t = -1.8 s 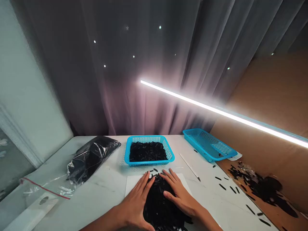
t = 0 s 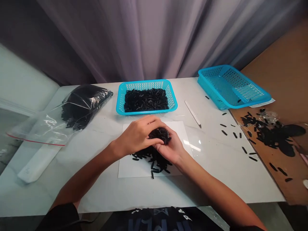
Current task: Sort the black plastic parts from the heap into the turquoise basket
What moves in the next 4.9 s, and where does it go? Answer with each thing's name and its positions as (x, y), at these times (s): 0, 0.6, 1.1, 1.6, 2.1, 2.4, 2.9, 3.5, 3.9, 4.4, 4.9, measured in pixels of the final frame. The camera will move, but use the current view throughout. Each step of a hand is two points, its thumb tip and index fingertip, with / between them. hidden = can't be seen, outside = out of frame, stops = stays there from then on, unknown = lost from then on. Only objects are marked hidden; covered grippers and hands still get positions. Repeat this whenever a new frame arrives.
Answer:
handful of black plastic parts: (160, 135) (160, 139) (163, 135) (162, 136) (164, 136) (165, 135) (167, 134) (164, 134) stops
left hand: (162, 140)/(166, 129) (154, 132)/(156, 132) (153, 128)/(153, 129) (150, 124)/(151, 126) (154, 126)/(154, 123) (154, 125)/(153, 124) (153, 124)/(153, 125) (159, 128)/(159, 126) (157, 127)/(156, 129) (155, 127)/(154, 128) (155, 122)/(159, 116)
right hand: (158, 126)/(160, 127) (158, 127)/(155, 128) (161, 124)/(155, 124) (158, 124)/(154, 128) (158, 126)/(157, 129) (158, 127)/(157, 129) (158, 126)/(158, 129) (152, 132)/(152, 133) (152, 133)/(152, 134) (153, 130)/(153, 134) (150, 134)/(150, 134)

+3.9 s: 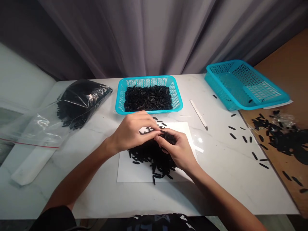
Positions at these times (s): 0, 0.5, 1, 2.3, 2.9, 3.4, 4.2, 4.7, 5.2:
handful of black plastic parts: (168, 138) (169, 139) (167, 139) (177, 138) (176, 139) (176, 136) (179, 135) stops
left hand: (161, 131)/(160, 133) (159, 131)/(157, 132) (158, 124)/(163, 117) (159, 132)/(157, 131) (142, 102)/(142, 92) (164, 132)/(167, 125) (164, 132)/(163, 121) (164, 130)/(163, 128) (160, 124)/(159, 123)
right hand: (155, 136)/(154, 137) (156, 134)/(155, 137) (153, 138)/(152, 136) (164, 133)/(161, 133) (162, 133)/(160, 133) (164, 133)/(163, 128) (165, 130)/(167, 129) (166, 131)/(166, 130) (164, 131)/(164, 128)

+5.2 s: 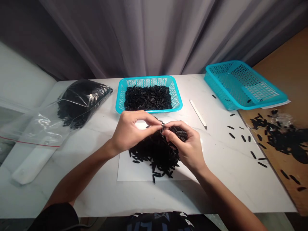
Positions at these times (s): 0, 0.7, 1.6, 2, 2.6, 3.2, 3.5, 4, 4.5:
turquoise basket filled with black parts: (149, 95) (149, 95) (149, 95) (149, 95) (147, 100) stops
handful of black plastic parts: (179, 134) (171, 136) (179, 135) (180, 135) (172, 137) (167, 142) (167, 140) (173, 135) (180, 134)
left hand: (161, 123)/(160, 122) (163, 134)/(163, 133) (157, 129)/(157, 127) (155, 121)/(153, 121) (137, 118)/(141, 119) (160, 141)/(164, 139) (158, 132)/(162, 131) (158, 130)/(160, 128) (157, 130)/(158, 127)
right hand: (164, 130)/(164, 127) (157, 140)/(155, 133) (165, 129)/(165, 129) (167, 128)/(165, 128) (171, 120)/(161, 122) (165, 126)/(162, 128) (164, 126)/(159, 125) (161, 130)/(160, 128) (168, 127)/(167, 132)

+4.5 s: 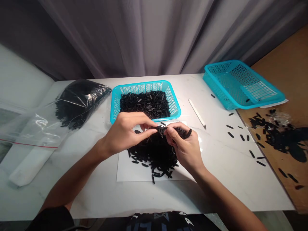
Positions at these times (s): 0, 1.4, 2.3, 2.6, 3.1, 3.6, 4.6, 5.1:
left hand: (156, 130)/(157, 127) (157, 129)/(157, 124) (152, 122)/(153, 121) (153, 120)/(151, 117) (160, 131)/(157, 127) (152, 118)/(153, 117) (160, 131)/(160, 128) (161, 133)/(159, 130)
right hand: (167, 127)/(166, 132) (159, 129)/(157, 131) (164, 125)/(163, 131) (164, 123)/(162, 125) (163, 128)/(161, 129) (163, 127)/(161, 127) (158, 132)/(157, 129) (162, 131)/(159, 129)

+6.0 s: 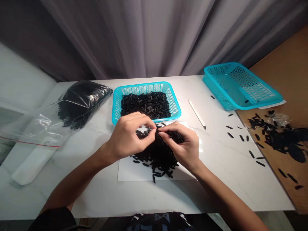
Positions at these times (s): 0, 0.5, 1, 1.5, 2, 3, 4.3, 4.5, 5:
handful of black plastic parts: (175, 137) (177, 134) (177, 135) (178, 132) (178, 133) (167, 139) (175, 135) (175, 134) (166, 139)
left hand: (153, 128)/(155, 131) (157, 130)/(158, 130) (149, 122)/(149, 124) (157, 129)/(157, 129) (161, 132)/(159, 129) (159, 136)/(160, 136) (155, 129)/(156, 130) (148, 116)/(148, 117) (160, 137)/(161, 138)
right hand: (161, 132)/(160, 132) (163, 129)/(162, 129) (162, 129)/(162, 130) (165, 127)/(164, 128) (165, 128)/(164, 129) (152, 139)/(151, 138) (161, 130)/(159, 130) (161, 129)/(159, 129) (153, 139)/(151, 141)

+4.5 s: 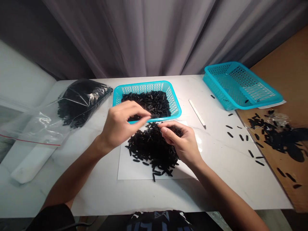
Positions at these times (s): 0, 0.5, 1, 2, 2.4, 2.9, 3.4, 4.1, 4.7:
handful of black plastic parts: (175, 133) (166, 138) (173, 133) (173, 136) (173, 138) (171, 139) (171, 137) (170, 137) (173, 136)
left hand: (148, 115)/(149, 115) (160, 136)/(161, 137) (156, 128)/(158, 126) (158, 129)/(159, 124) (160, 133)/(160, 125) (162, 137)/(160, 130) (144, 109)/(144, 108) (157, 129)/(157, 129) (159, 130)/(157, 127)
right hand: (162, 128)/(159, 128) (153, 137)/(151, 140) (161, 127)/(158, 129) (164, 126)/(166, 136) (164, 127)/(165, 137) (163, 129)/(164, 138) (163, 124)/(157, 129) (164, 122)/(157, 129) (163, 127)/(163, 135)

